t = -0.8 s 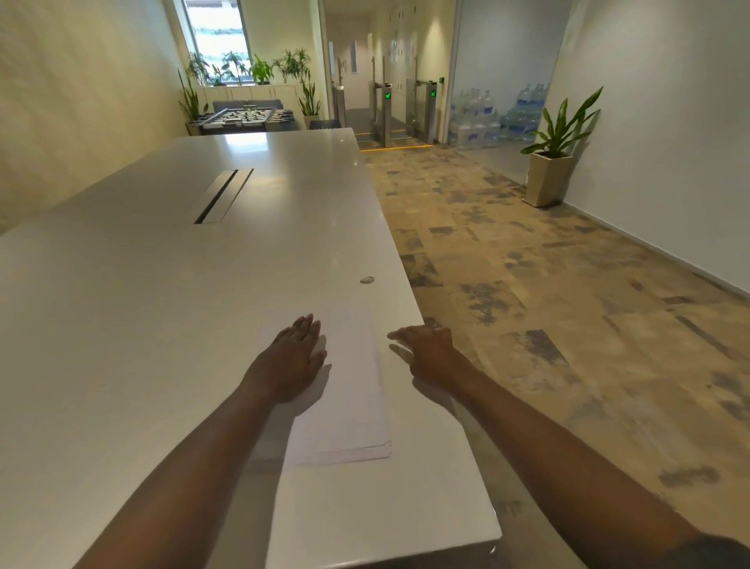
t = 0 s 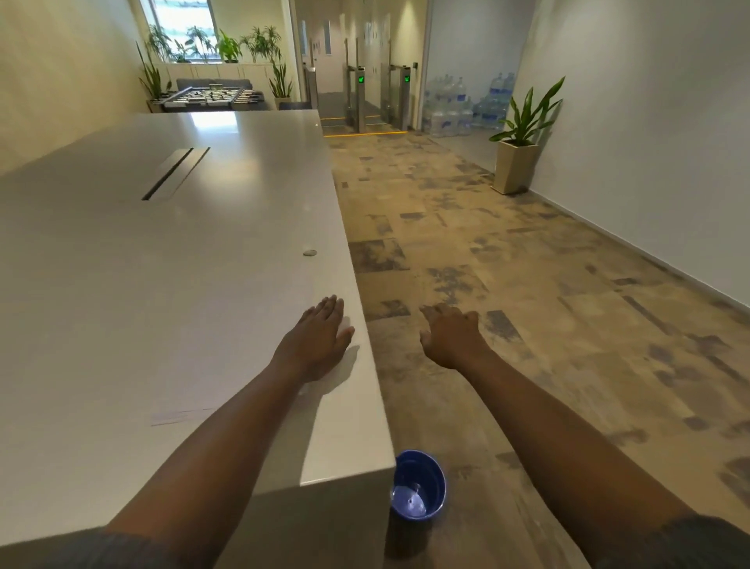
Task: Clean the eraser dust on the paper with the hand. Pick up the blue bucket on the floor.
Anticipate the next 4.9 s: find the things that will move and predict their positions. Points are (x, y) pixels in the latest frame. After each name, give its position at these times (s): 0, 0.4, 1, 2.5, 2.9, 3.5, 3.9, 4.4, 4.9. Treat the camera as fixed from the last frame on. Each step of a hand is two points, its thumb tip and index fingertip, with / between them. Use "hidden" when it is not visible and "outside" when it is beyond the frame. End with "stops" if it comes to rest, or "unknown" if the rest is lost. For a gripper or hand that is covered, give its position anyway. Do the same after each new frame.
blue plastic bucket: (417, 486) (417, 486) (417, 486) (433, 416) (449, 362) (424, 333) (417, 329) (408, 333) (402, 327)
left hand: (349, 325)/(338, 295) (430, 305)/(414, 305) (420, 391)/(411, 385) (403, 427)/(399, 423) (415, 369)/(412, 363) (388, 297)/(362, 277) (394, 297)/(357, 281) (384, 298)/(340, 286) (364, 294)/(319, 286)
right hand: (422, 328)/(423, 304) (483, 318)/(479, 303) (483, 400)/(475, 390) (461, 414)/(466, 413) (487, 366)/(491, 360) (466, 333)/(469, 322) (454, 328)/(459, 315) (442, 329)/(447, 315) (435, 322)/(443, 309)

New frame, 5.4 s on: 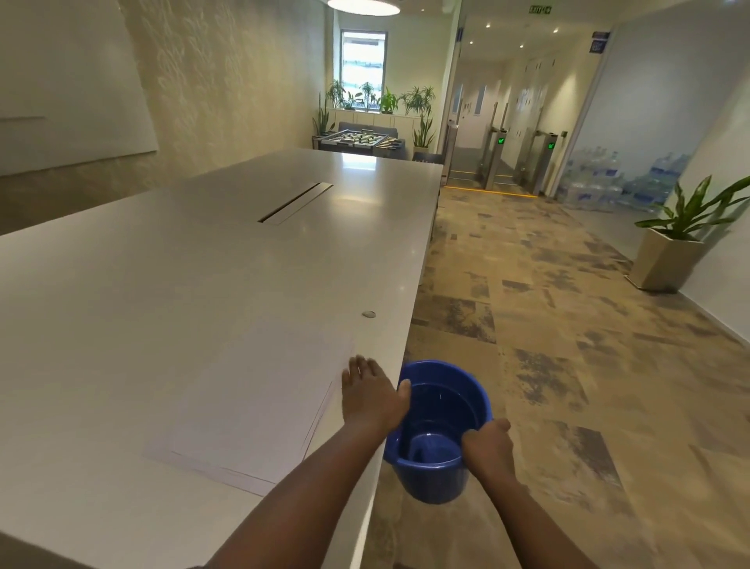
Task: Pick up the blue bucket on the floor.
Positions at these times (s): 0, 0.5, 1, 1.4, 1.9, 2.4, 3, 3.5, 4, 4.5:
blue plastic bucket: (436, 429) (434, 431) (439, 439) (447, 452) (451, 466) (449, 474) (470, 483) (465, 531) outside outside
left hand: (404, 379)/(367, 353) (402, 393)/(362, 366) (409, 415)/(368, 378) (429, 424)/(400, 384) (420, 437)/(395, 393) (436, 465)/(441, 427) (411, 464)/(416, 460) (419, 520)/(418, 514) outside outside
right hand: (476, 439)/(494, 425) (473, 439)/(490, 423) (476, 447)/(493, 432) (485, 464)/(501, 446) (491, 477)/(503, 458) (494, 486)/(505, 468) (529, 514)/(534, 494) (515, 547)/(511, 532) outside outside

